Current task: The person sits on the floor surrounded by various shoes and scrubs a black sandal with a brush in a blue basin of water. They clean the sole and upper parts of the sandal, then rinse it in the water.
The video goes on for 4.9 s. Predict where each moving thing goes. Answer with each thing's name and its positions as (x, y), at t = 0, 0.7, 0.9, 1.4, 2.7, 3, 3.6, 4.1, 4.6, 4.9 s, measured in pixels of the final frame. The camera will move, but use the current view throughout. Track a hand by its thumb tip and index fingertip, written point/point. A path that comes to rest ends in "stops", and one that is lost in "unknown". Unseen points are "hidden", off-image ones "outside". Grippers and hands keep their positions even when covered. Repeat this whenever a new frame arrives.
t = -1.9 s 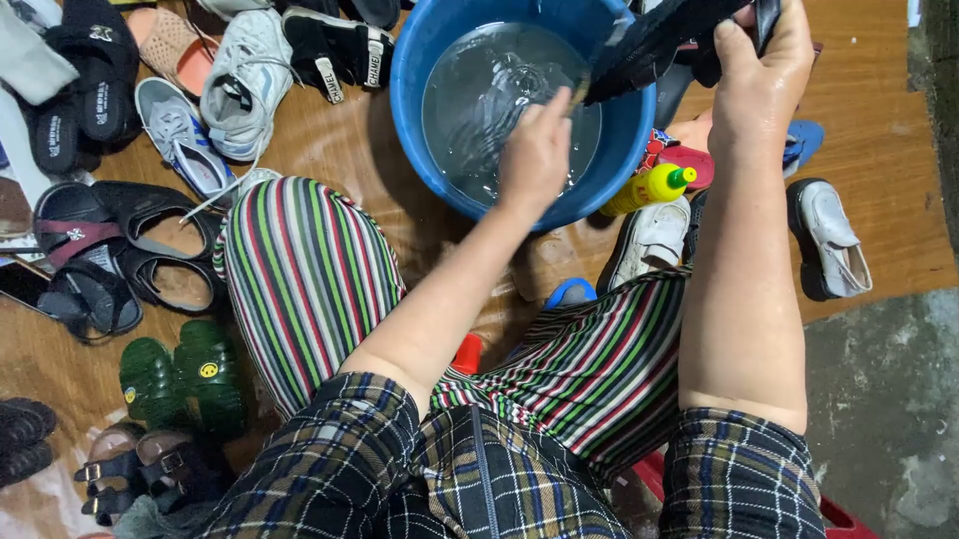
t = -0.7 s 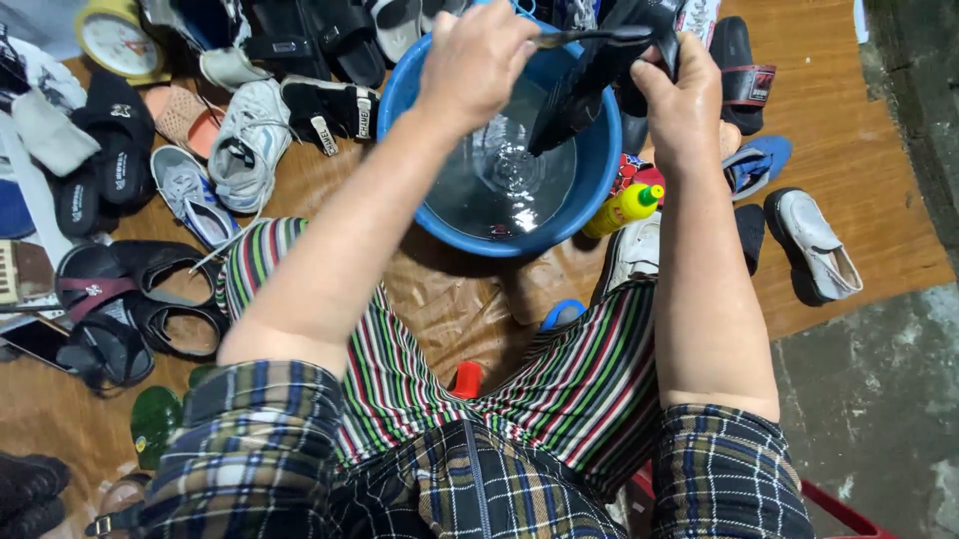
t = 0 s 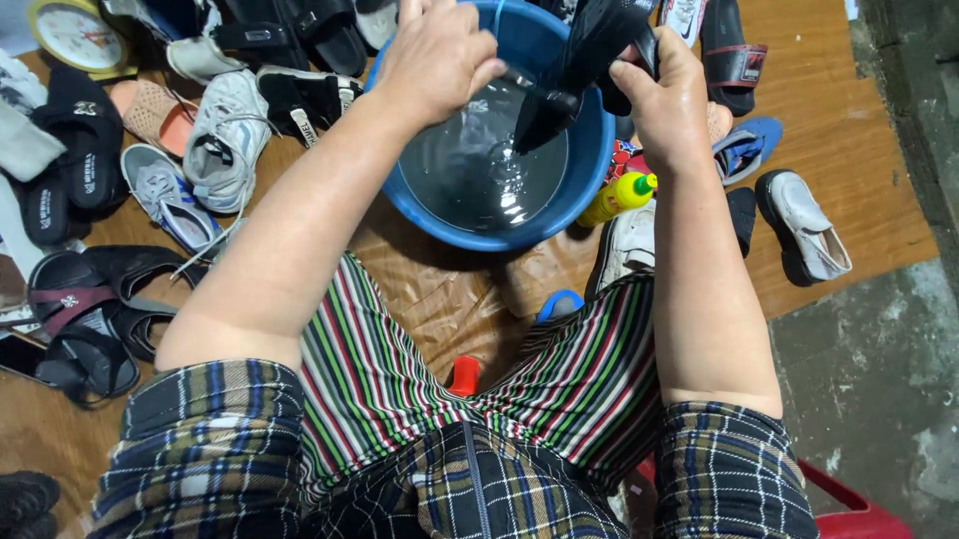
black sandal: (584, 63) (599, 55) (602, 58) (578, 75) (547, 108) (551, 110) (541, 119) (544, 95) (582, 85) (552, 74)
black toothbrush-style brush: (521, 81) (498, 98) (487, 105) (518, 73) (507, 25) (509, 29) (486, 42) (488, 39) (499, 106) (487, 66)
left hand: (504, 60)/(485, 58) (480, 79)/(467, 71) (470, 87)/(455, 78) (496, 59)/(472, 58) (477, 16)/(458, 32) (481, 18)/(462, 39) (458, 27)/(438, 47) (462, 32)/(443, 59) (476, 100)/(460, 110) (457, 76)/(442, 93)
right hand: (619, 65)/(623, 60) (639, 62)/(643, 55) (648, 60)/(655, 56) (612, 81)/(615, 74) (571, 117)/(573, 106) (572, 116)/(574, 105) (564, 129)/(566, 116) (575, 112)/(572, 92) (628, 85)/(633, 73) (597, 95)/(607, 55)

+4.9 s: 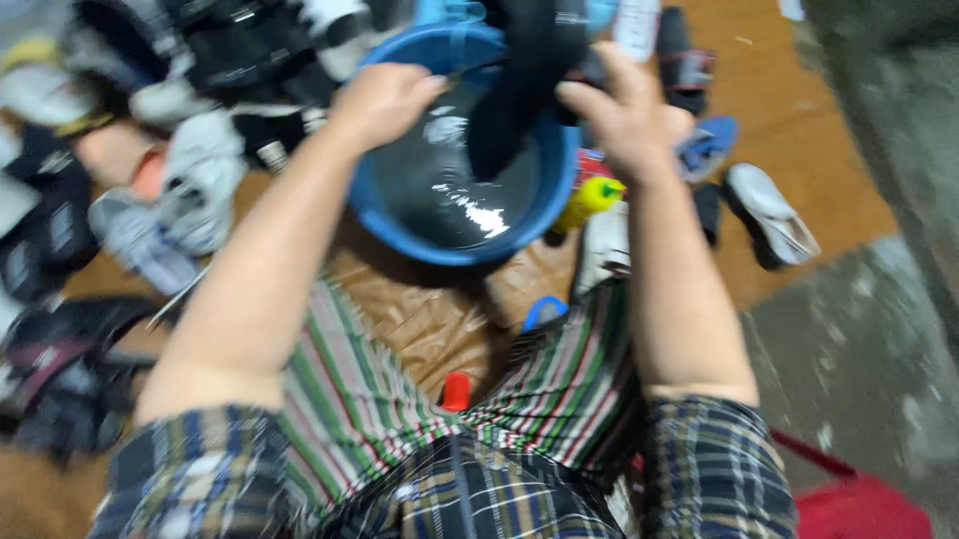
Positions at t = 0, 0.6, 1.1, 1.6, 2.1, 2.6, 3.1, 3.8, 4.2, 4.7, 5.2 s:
black sandal: (527, 78) (563, 96) (585, 60) (600, 69) (551, 106) (548, 110) (560, 102) (563, 105) (560, 122) (564, 143) (542, 136)
black toothbrush-style brush: (465, 73) (442, 155) (460, 213) (450, 75) (502, 70) (500, 73) (503, 95) (501, 108) (508, 109) (507, 77) (505, 43)
left hand: (436, 84)/(422, 102) (417, 155)/(407, 160) (445, 198)/(440, 197) (415, 91)/(416, 88) (477, 67)/(470, 71) (474, 70)/(469, 73) (481, 88)/(474, 95) (478, 96)/(470, 106) (484, 104)/(478, 111) (477, 77)/(476, 82) (498, 93)/(481, 77)
right hand: (572, 96)/(579, 57) (583, 107)/(587, 62) (629, 75)/(635, 47) (635, 67)/(641, 54) (583, 91)/(585, 79) (582, 96)/(587, 78) (593, 84)/(600, 69) (592, 91)/(597, 72) (595, 85)/(595, 73) (600, 67)/(586, 73) (568, 84)/(561, 89)

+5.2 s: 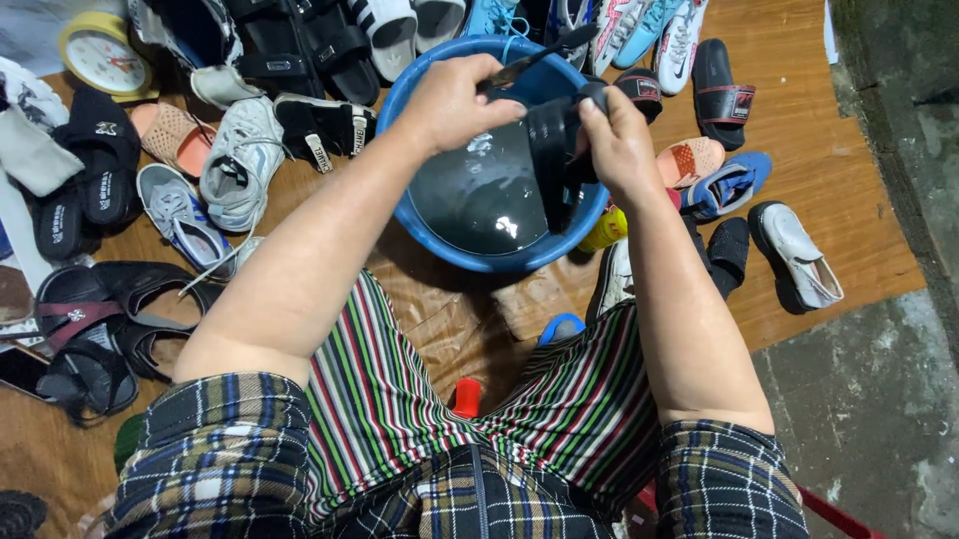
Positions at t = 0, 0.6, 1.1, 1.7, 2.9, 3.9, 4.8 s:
black sandal: (557, 154) (539, 167) (511, 161) (528, 151) (552, 117) (601, 139) (582, 132)
black toothbrush-style brush: (527, 63) (561, 124) (556, 137) (556, 89) (520, 93) (490, 93) (486, 102)
left hand: (518, 110)/(502, 94) (498, 179)/(521, 128) (500, 174)/(516, 131) (520, 158)/(524, 73) (499, 92)/(473, 116) (469, 95)/(449, 126) (467, 104)/(446, 132)
right hand: (586, 106)/(579, 110) (576, 103)/(573, 96) (555, 184)/(547, 158) (543, 189)/(554, 180) (567, 156)/(583, 155) (626, 178)/(635, 153) (612, 165)/(612, 158)

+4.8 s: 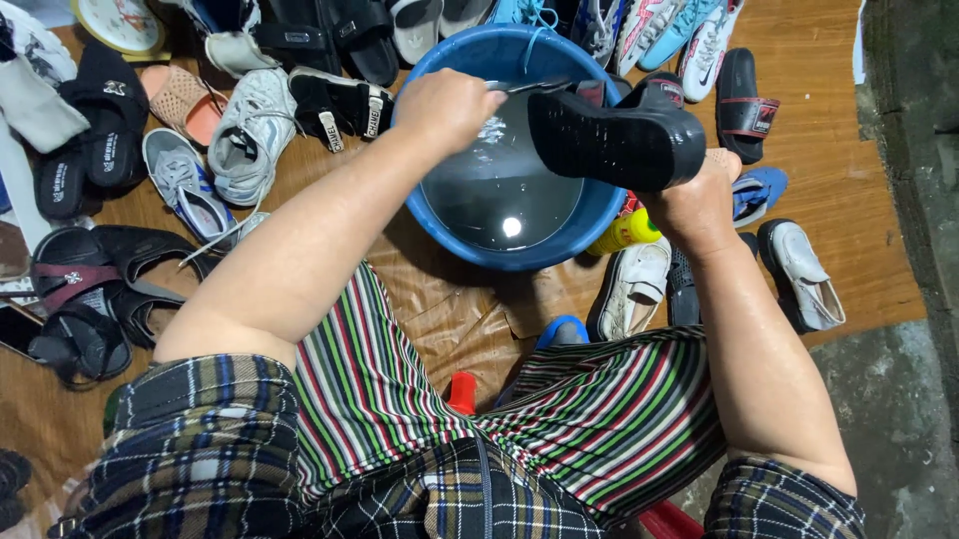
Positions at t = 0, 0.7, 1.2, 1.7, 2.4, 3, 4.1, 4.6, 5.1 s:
black sandal: (617, 132) (608, 121) (596, 128) (587, 148) (613, 128) (615, 138) (660, 114) (641, 118) (637, 119)
black toothbrush-style brush: (518, 90) (572, 120) (568, 135) (558, 124) (530, 102) (485, 117) (544, 131) (549, 143) (546, 139)
left hand: (499, 89)/(472, 116) (552, 121)/(523, 152) (547, 133)/(530, 165) (538, 123)/(518, 152) (508, 108)/(490, 136) (479, 113)/(450, 126) (527, 147)/(507, 171) (533, 157)/(523, 191) (532, 149)/(522, 183)
right hand: (644, 169)/(647, 162) (643, 162)/(647, 166) (626, 160)/(644, 172) (615, 176)/(616, 174) (636, 168)/(640, 157) (628, 178)/(634, 165) (649, 153)/(653, 154) (635, 163)/(638, 159) (632, 164)/(636, 153)

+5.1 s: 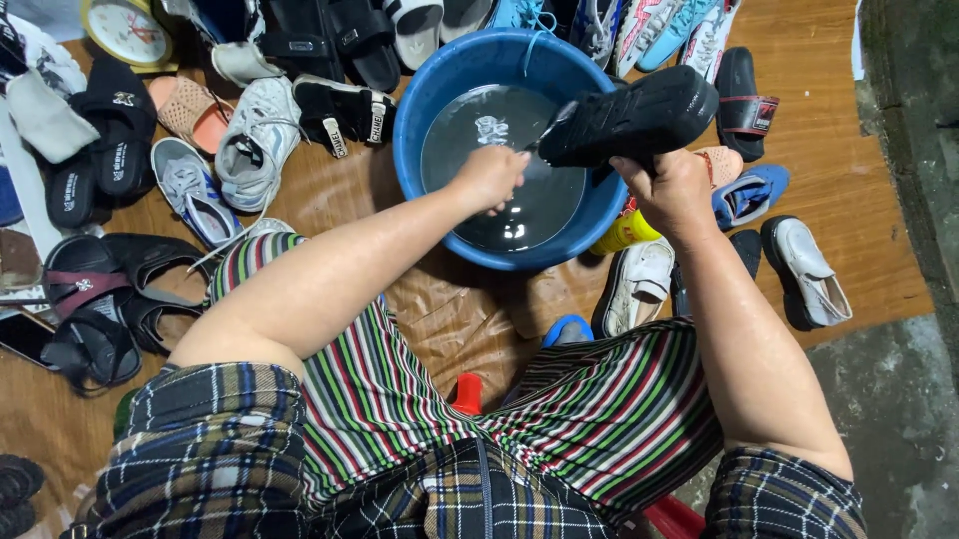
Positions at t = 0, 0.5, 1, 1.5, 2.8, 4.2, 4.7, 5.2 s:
black sandal: (628, 118) (641, 113) (641, 112) (627, 119) (613, 136) (600, 143) (611, 143) (616, 140)
black toothbrush-style brush: (539, 139) (538, 143) (540, 145) (542, 138) (547, 157) (540, 161) (531, 184) (530, 182)
left hand: (526, 149)/(517, 183) (520, 162)/(518, 194) (522, 165)/(522, 196) (530, 151)/(530, 182) (534, 169)/(534, 199) (525, 175)/(526, 205) (520, 191)/(523, 208) (517, 196)/(516, 216)
right hand: (624, 162)/(628, 151) (633, 151)/(635, 151) (634, 153)/(636, 147) (624, 162)/(632, 163) (604, 172)/(621, 176) (595, 178)/(617, 188) (602, 178)/(622, 187) (603, 177)/(627, 183)

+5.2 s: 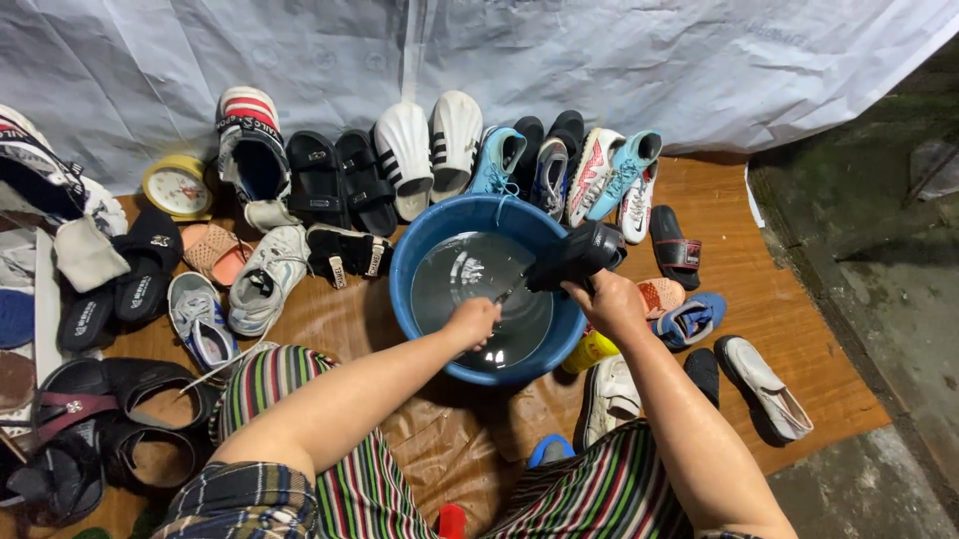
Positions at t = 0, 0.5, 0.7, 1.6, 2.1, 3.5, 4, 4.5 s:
black sandal: (572, 258) (580, 256) (575, 251) (586, 238) (577, 235) hidden hidden (560, 204)
black toothbrush-style brush: (506, 293) (508, 305) (473, 308) (514, 249) (518, 270) (482, 311) (463, 291) (495, 268)
left hand: (496, 306)/(496, 323) (495, 323)/(487, 340) (457, 315)/(447, 319) (506, 270)/(512, 249) (507, 289)/(511, 280) (476, 326)/(470, 318) (466, 321)/(463, 323) (494, 303)/(497, 305)
right hand: (566, 286)/(586, 290) (570, 285)/(590, 288) (576, 283)/(590, 291) (585, 275)/(589, 266) (584, 274)/(596, 264) unknown

